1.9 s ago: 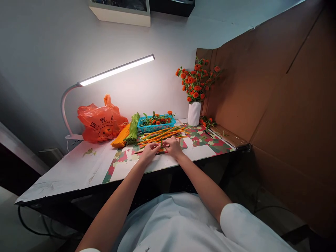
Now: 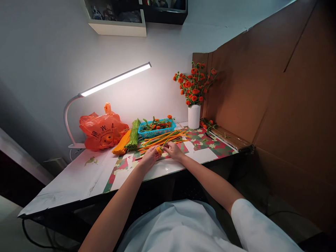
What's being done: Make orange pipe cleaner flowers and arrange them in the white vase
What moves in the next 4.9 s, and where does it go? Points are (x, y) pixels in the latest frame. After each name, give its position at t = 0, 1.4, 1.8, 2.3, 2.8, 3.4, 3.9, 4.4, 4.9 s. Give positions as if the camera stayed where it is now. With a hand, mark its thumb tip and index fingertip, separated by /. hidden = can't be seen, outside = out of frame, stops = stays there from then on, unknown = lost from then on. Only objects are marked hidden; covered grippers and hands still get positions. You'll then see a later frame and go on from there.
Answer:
left hand: (160, 145)/(161, 147) (161, 146)/(161, 149) (161, 147)/(161, 150) (162, 148)/(162, 147) (160, 146)/(159, 150) (163, 153)/(164, 151) stops
right hand: (161, 147)/(165, 151) (161, 148)/(163, 150) (161, 150)/(162, 151) (162, 149)/(163, 149) (163, 149)/(161, 151) (163, 149)/(165, 152) (163, 149)/(166, 153) (162, 150)/(160, 142) (162, 149)/(163, 151)

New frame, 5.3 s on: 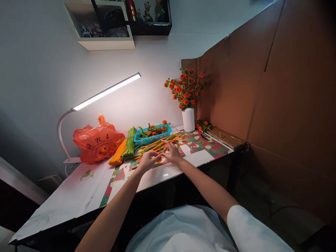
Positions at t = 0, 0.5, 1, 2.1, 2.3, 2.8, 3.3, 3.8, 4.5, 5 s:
right hand: (160, 153)/(159, 143) (158, 157)/(161, 161) (160, 155)/(160, 157) (158, 153)/(160, 155) (161, 151)/(162, 152) (158, 154)/(158, 156) stops

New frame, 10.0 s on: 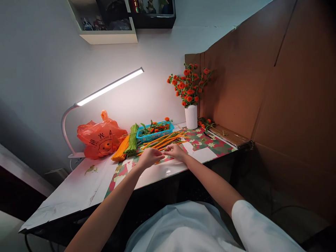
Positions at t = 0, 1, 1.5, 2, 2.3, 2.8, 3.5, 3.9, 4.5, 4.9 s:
orange pipe cleaner flower with green stem: (158, 160) (159, 161) (160, 159) (158, 160) (159, 160) (157, 161) (159, 165) (153, 166) stops

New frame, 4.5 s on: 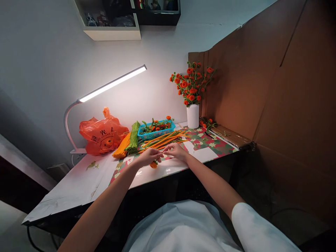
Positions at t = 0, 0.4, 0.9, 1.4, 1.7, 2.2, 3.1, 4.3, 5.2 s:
orange pipe cleaner flower with green stem: (154, 163) (153, 164) (154, 164) (155, 168) (156, 170) (155, 166) (123, 133) hidden (148, 150)
left hand: (165, 155)/(162, 160) (165, 157)/(162, 160) (166, 155)/(164, 159) (165, 158)/(163, 160) (167, 160)/(162, 161) (165, 156)/(163, 158) (126, 125)/(125, 128) unknown
right hand: (162, 153)/(163, 154) (162, 154)/(163, 155) (162, 154)/(163, 156) (163, 156)/(165, 157) (164, 158)/(164, 159) (166, 156)/(166, 159) (164, 155)/(163, 149) (142, 154)/(141, 144) (146, 148)/(147, 149)

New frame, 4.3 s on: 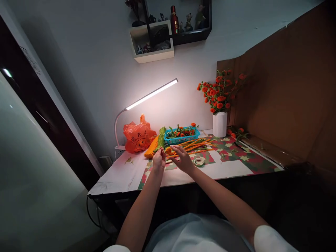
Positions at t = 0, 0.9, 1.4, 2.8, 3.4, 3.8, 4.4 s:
right hand: (170, 157)/(169, 147) (173, 152)/(173, 153) (174, 151)/(174, 155) (177, 151)/(175, 154) stops

